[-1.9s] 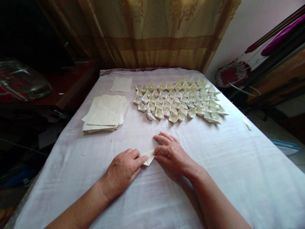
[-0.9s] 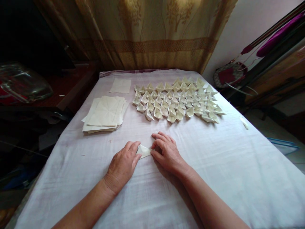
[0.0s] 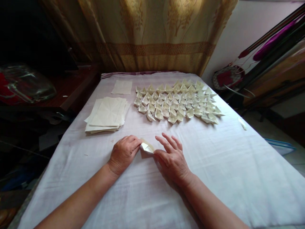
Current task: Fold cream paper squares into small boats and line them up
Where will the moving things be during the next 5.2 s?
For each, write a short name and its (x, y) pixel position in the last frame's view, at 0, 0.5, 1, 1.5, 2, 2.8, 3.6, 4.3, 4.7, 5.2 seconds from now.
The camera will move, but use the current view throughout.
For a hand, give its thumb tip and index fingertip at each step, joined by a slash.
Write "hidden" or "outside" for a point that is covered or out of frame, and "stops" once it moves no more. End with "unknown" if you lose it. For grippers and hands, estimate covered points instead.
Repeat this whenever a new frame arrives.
left hand: (138, 145)/(143, 144) (146, 156)/(145, 145) (145, 152)/(146, 145) (147, 154)/(146, 145) (138, 151)/(144, 144) (148, 147)/(147, 143) (147, 145)/(147, 134) (141, 141)/(143, 137) (143, 142)/(142, 143) (144, 147)/(148, 147)
right hand: (157, 153)/(155, 157) (155, 159)/(151, 156) (157, 160)/(151, 158) (157, 160)/(151, 157) (161, 152)/(157, 150) (156, 149)/(155, 151) (160, 147)/(156, 147) (159, 148)/(156, 148) (161, 148)/(156, 146) (154, 152)/(150, 149)

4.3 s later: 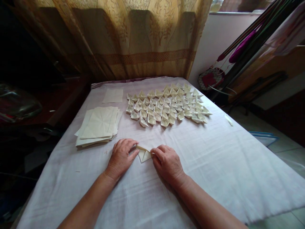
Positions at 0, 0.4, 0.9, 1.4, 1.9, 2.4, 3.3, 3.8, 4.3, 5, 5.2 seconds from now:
left hand: (136, 149)/(138, 145) (138, 150)/(137, 151) (139, 155)/(144, 155) (139, 156)/(143, 156) (135, 158)/(138, 157) (137, 156)/(138, 158) (135, 151)/(135, 152) (136, 151)/(134, 152) (135, 153)/(134, 154) (136, 153)/(134, 153) (138, 157)/(138, 159)
right hand: (155, 155)/(152, 155) (157, 154)/(151, 153) (150, 159)/(146, 157) (151, 157)/(147, 155) (155, 159)/(149, 158) (150, 162)/(150, 157) (152, 154)/(149, 151) stops

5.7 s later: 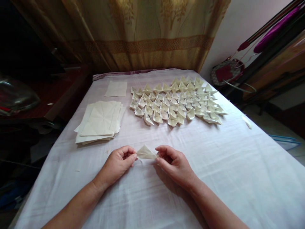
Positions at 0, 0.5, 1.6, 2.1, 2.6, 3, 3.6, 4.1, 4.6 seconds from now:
left hand: (138, 155)/(136, 158) (139, 159)/(139, 155) (137, 156)/(144, 150) (143, 163)/(151, 158) (146, 167)/(153, 156) stops

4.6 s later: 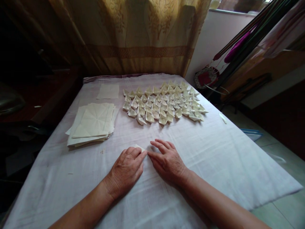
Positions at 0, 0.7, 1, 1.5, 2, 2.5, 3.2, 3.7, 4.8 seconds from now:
left hand: (141, 162)/(149, 154) (129, 158)/(131, 154) (130, 155)/(132, 156) (138, 148)/(139, 147) (136, 151)/(137, 146) (136, 149)/(133, 158) (138, 151)/(138, 157) (136, 149)/(137, 157) (144, 154)/(142, 152)
right hand: (153, 158)/(146, 152) (148, 154)/(148, 155) (148, 152)/(146, 153) (154, 146)/(152, 148) (152, 147)/(151, 148) (148, 151)/(146, 155) (150, 154)/(146, 149) (150, 151)/(146, 148) (153, 145)/(148, 140)

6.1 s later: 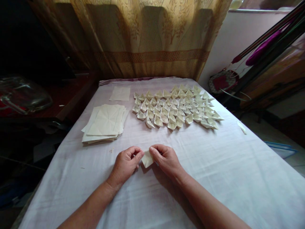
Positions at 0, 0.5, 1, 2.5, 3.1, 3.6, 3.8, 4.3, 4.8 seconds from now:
small folded cream paper: (147, 160) (146, 154) (148, 155) (147, 152) stops
left hand: (144, 152)/(143, 157) (141, 152)/(141, 147) (141, 162)/(151, 150) (143, 168)/(149, 159) (140, 165)/(148, 155) (139, 165)/(146, 153) (139, 164)/(147, 154) (141, 155)/(148, 147) (133, 161)/(140, 151)
right hand: (151, 149)/(149, 156) (152, 153)/(149, 152) (155, 154)/(151, 154) (155, 156)/(151, 154) (153, 157)/(149, 153) (148, 165)/(143, 161) stops

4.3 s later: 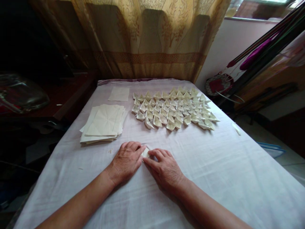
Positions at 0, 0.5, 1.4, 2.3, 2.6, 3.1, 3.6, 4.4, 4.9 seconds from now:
left hand: (141, 155)/(147, 147) (132, 161)/(139, 151) (140, 164)/(146, 154) (135, 169)/(146, 159) (143, 177)/(151, 166) (143, 176)/(149, 165) (148, 165)/(148, 162) (144, 157)/(142, 161) (142, 156)/(140, 159)
right hand: (148, 164)/(142, 159) (148, 164)/(142, 160) (151, 165)/(145, 159) (148, 166)/(145, 162) (150, 162)/(145, 160) (153, 152)/(145, 148) (151, 159)/(148, 158) (152, 154)/(152, 158) (151, 153)/(155, 157)

